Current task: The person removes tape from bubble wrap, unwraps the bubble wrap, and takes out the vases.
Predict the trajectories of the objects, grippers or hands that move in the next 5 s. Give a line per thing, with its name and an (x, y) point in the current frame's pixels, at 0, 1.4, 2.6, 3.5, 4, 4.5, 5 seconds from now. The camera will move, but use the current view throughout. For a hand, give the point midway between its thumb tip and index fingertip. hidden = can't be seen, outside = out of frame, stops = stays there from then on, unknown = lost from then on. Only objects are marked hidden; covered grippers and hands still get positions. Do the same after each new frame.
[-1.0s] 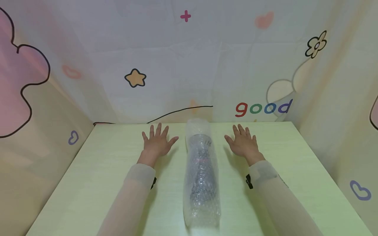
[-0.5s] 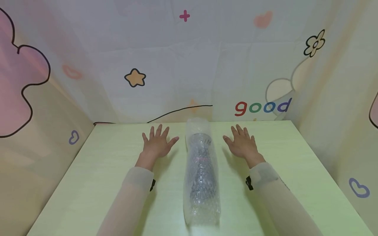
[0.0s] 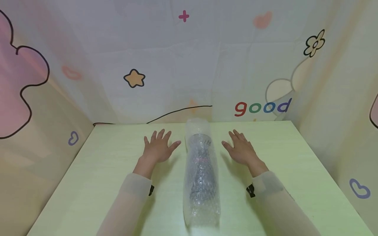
left hand: (178, 135) (192, 147) (200, 158) (195, 162) stops
right hand: (226, 135) (218, 145) (205, 154) (203, 155) stops

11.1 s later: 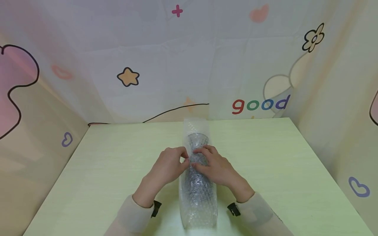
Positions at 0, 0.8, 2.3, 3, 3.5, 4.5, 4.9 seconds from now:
clear bubble wrap sheet: (197, 173) (197, 173) (194, 173) (192, 173) (189, 173) (186, 174) (185, 174)
left hand: (190, 158) (188, 158) (186, 152) (184, 154) (181, 156) (175, 157) (174, 158)

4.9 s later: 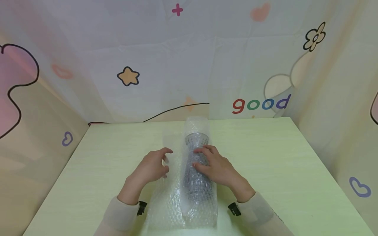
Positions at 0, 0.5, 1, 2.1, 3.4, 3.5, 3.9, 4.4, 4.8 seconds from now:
left hand: (174, 157) (173, 157) (170, 157) (168, 161) (165, 167) stops

